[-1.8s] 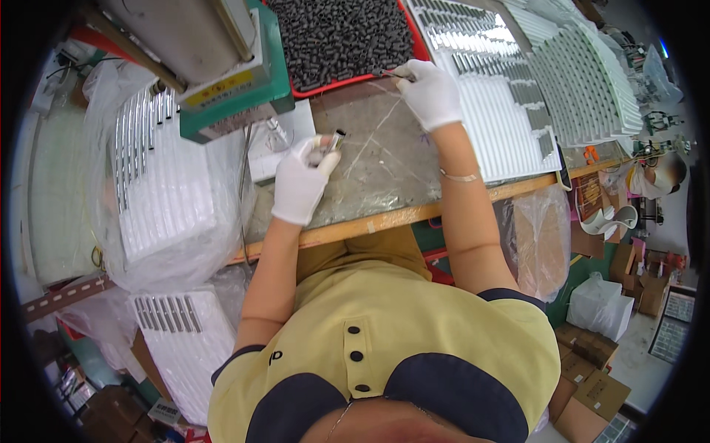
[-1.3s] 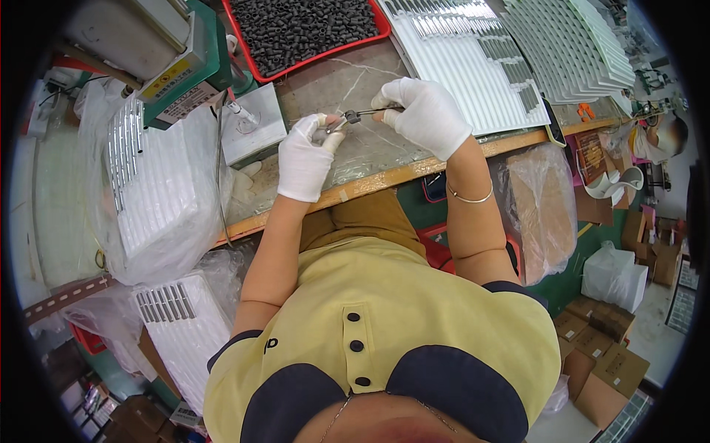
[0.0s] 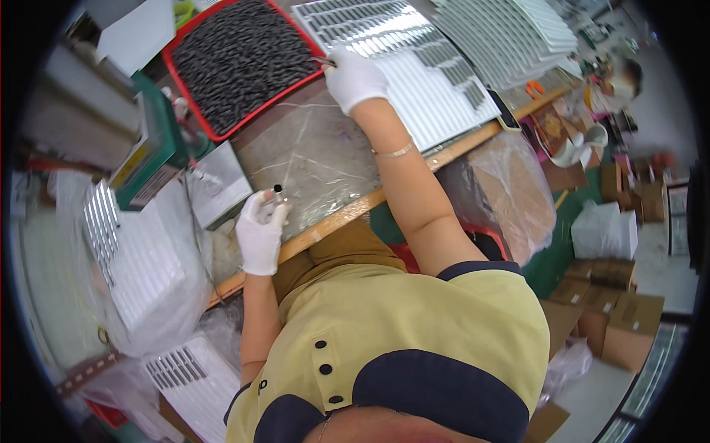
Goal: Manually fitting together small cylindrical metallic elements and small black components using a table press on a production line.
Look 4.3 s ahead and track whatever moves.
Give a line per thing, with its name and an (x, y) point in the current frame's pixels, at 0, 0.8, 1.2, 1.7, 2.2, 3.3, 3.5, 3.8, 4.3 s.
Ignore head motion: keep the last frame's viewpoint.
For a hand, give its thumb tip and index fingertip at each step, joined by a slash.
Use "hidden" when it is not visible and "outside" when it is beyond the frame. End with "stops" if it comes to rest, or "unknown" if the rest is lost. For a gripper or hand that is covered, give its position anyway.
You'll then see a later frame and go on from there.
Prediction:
metal tweezers: (325, 61) (327, 124) (267, 172) (214, 168) (252, 177) (300, 106) (338, 75) (316, 88) (311, 76)
chrome tube: (272, 195) (291, 172) (256, 192) (170, 202) (245, 221) (273, 213) hidden hidden hidden
short chrome sleeve: hidden (320, 140) (251, 168) (245, 182) (239, 196) (282, 198) hidden hidden hidden
left hand: (287, 205)/(276, 193) (296, 187)/(288, 173) (267, 192)/(253, 182) (182, 201)/(176, 197) (247, 222)/(257, 214) (262, 226)/(256, 212) (137, 256)/(133, 240) (117, 269)/(111, 275) (126, 258)/(131, 245)
right hand: (338, 69)/(342, 66) (339, 130)/(340, 123) (260, 191)/(259, 173) (218, 178)/(217, 161) (236, 198)/(233, 185) (315, 102)/(290, 110) (342, 79)/(321, 83) (315, 93)/(318, 86) (314, 81)/(317, 81)

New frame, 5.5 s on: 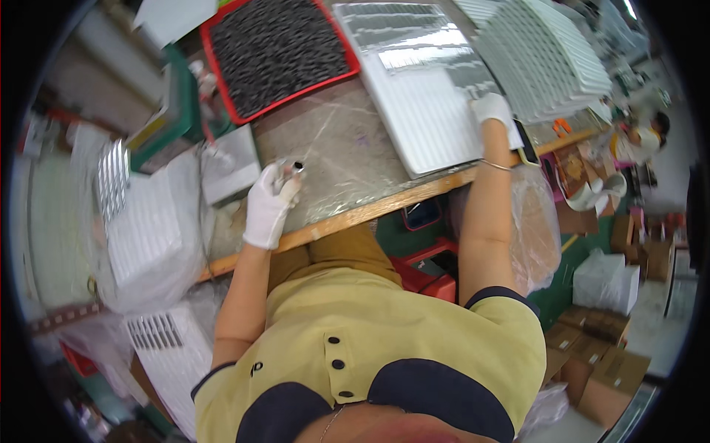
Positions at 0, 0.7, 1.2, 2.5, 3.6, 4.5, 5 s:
metal tweezers: (475, 96) (279, 157) (239, 137) (300, 147) (384, 82) (342, 76) (335, 155)
chrome tube: (293, 171) (266, 178) (219, 152) (257, 178) hidden hidden hidden
chrome tube: hidden hidden hidden hidden hidden (162, 202) (306, 159)
short chrome sleeve: hidden (268, 153) (222, 144) (258, 163) hidden hidden hidden
left hand: (301, 177)/(296, 174) (268, 186)/(265, 181) (211, 152)/(205, 151) (261, 187)/(258, 183) (147, 198)/(142, 184) (171, 208)/(168, 199) (301, 167)/(296, 160)
right hand: (472, 99)/(483, 103) (270, 172)/(276, 158) (229, 148)/(240, 137) (293, 157)/(289, 134) (392, 89)/(379, 89) (338, 79)/(341, 80) (355, 150)/(351, 144)

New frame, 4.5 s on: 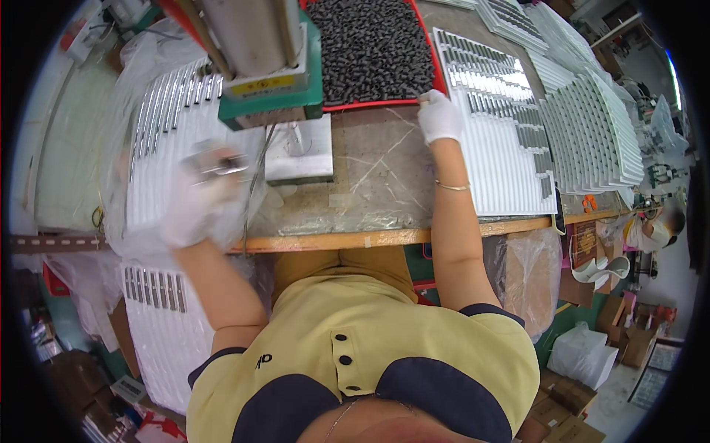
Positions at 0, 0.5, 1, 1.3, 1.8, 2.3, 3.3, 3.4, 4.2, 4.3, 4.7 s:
metal tweezers: (423, 99) (414, 177) (536, 181) (534, 160) (362, 164) (301, 126) (360, 159) (372, 154) (461, 129) (439, 122) (404, 106)
chrome tube: (225, 166) (379, 169) (368, 173) (378, 168) (332, 170) (261, 137) (330, 192) (333, 188) hidden hidden hidden
short chrome sleeve: hidden hidden (541, 180) (530, 165) (347, 156) hidden (338, 180) (341, 174) hidden hidden hidden
left hand: (237, 177)/(230, 165) (372, 176)/(370, 167) (371, 180)/(364, 174) (381, 179)/(374, 173) (351, 182)/(337, 169) (267, 131)/(263, 126) (339, 195)/(323, 186) (340, 195)/(325, 186) (204, 183)/(202, 153) (138, 170)/(123, 166) (129, 176)/(121, 178)
right hand: (419, 101)/(420, 101) (435, 178)/(431, 171) (538, 184)/(544, 187) (525, 164)/(523, 168) (345, 173)/(354, 152) (294, 136)/(305, 128) (342, 164)/(343, 160) (347, 163)/(348, 158) (465, 115)/(446, 108) (428, 126)/(428, 110) (409, 111)/(413, 110)

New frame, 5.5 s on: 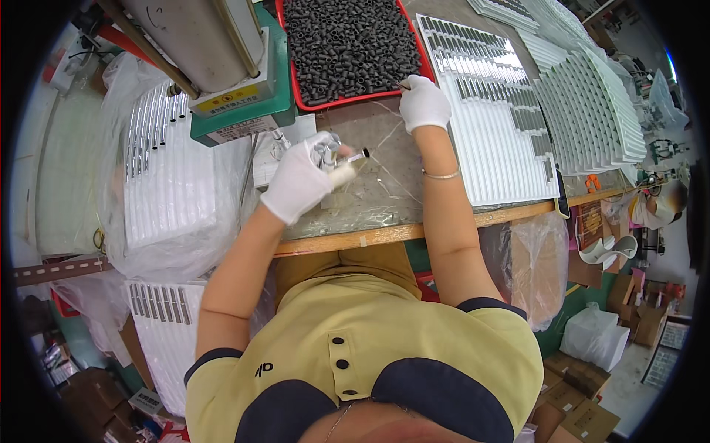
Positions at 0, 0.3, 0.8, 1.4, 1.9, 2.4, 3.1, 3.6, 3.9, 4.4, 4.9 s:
metal tweezers: (404, 85) (391, 131) (451, 152) (525, 134) (363, 148) (381, 148) (363, 162) (361, 182) (362, 162) (336, 178) (345, 146)
chrome tube: (356, 157) (350, 141) (380, 158) (374, 167) (344, 171) (341, 178) (333, 184) (334, 204) (332, 184) (316, 181) (314, 171)
short chrome sleeve: hidden hidden hidden (526, 135) (361, 155) (352, 162) (357, 167) (347, 188) (350, 165) (328, 164) (320, 141)
left hand: (355, 179)/(348, 164) (359, 155)/(348, 144) (385, 173)/(377, 159) (378, 182)/(368, 169) (348, 187)/(339, 178) (349, 192)/(340, 182) (341, 193)/(330, 185) (333, 218)/(329, 204) (336, 202)/(327, 187) (325, 192)/(314, 187) (314, 184)/(308, 180)
right hand: (409, 92)/(407, 89) (405, 136)/(401, 128) (453, 160)/(448, 146) (523, 135)/(525, 137) (359, 162)/(364, 151) (341, 183)/(348, 165) (339, 169)/(362, 172) (343, 199)/(340, 188) (343, 173)/(348, 163) (313, 188)/(315, 174) (319, 160)/(319, 157)

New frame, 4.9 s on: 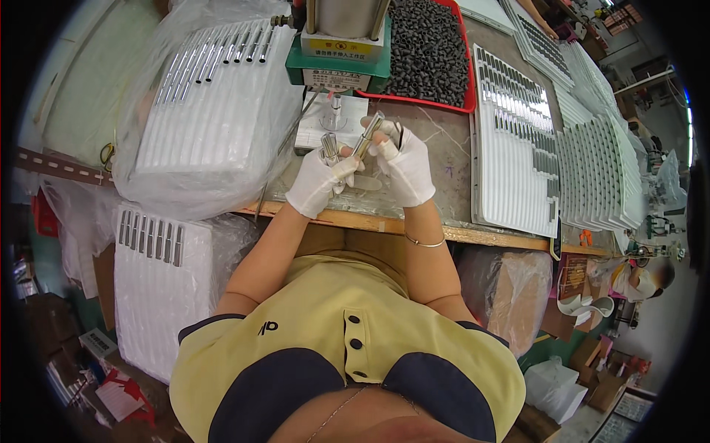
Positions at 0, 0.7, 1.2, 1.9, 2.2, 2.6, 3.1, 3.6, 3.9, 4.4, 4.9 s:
metal tweezers: (398, 134) (357, 109) (337, 113) (379, 161) (414, 163) (425, 147) (394, 152) (420, 140) (419, 137) (440, 146) (464, 158)
chrome tube: (361, 147) (329, 100) (283, 114) (354, 172) (345, 169) (382, 197) (363, 172) (370, 177) (366, 177) (389, 192) (350, 228)
short chrome sleeve: (375, 123) hidden hidden hidden (350, 151) (398, 183) hidden hidden hidden (402, 181) hidden
left hand: (356, 160)/(350, 155) (335, 113)/(323, 99) (287, 130)/(284, 127) (352, 180)/(346, 172) (344, 174)/(349, 170) (379, 197)/(382, 198) (365, 184)/(366, 186) (370, 176)/(367, 176) (375, 189)/(368, 184) (386, 196)/(380, 194) (349, 247)/(345, 238)
right hand: (372, 138)/(370, 136) (340, 116)/(347, 108) (325, 125)/(339, 110) (367, 169)/(367, 159) (406, 176)/(408, 153) (433, 139)/(415, 140) (375, 163)/(369, 164) (431, 141)/(402, 129) (432, 136)/(402, 133) (458, 144)/(426, 145) (476, 160)/(460, 159)

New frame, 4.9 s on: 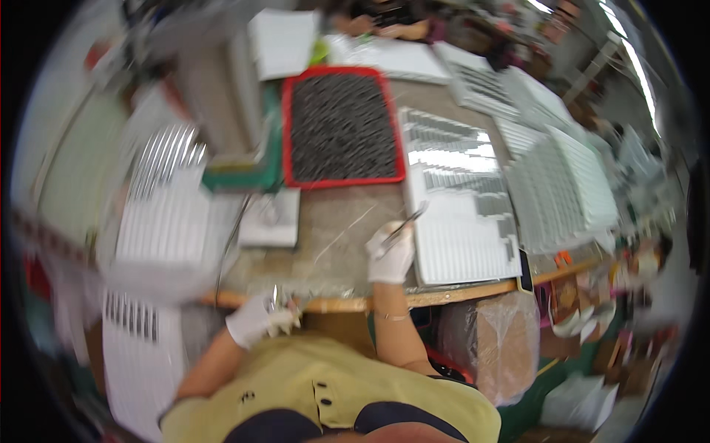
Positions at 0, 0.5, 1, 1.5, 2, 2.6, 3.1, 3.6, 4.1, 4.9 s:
metal tweezers: (404, 226) (399, 216) (398, 219) (401, 220) (406, 215) (404, 216) (403, 218) (403, 221) (392, 218) (381, 175)
chrome tube: (295, 302) (147, 333) hidden hidden hidden hidden hidden hidden hidden hidden
left hand: (294, 318)/(293, 311) (148, 342)/(144, 338) (161, 319)/(153, 315) (178, 312)/(166, 309) (176, 342)/(160, 339) (171, 337)/(159, 338) (153, 340)/(145, 329) (163, 202)/(160, 192) (160, 173)/(153, 174) (258, 246)/(257, 234)
right hand: (417, 225)/(399, 228) (409, 204)/(388, 215) (408, 207)/(388, 216) (409, 209)/(390, 218) (410, 207)/(391, 216) (409, 206)/(388, 214) (409, 208)/(389, 215) (395, 221)/(397, 209) (394, 218)/(387, 217) (381, 178)/(386, 182)

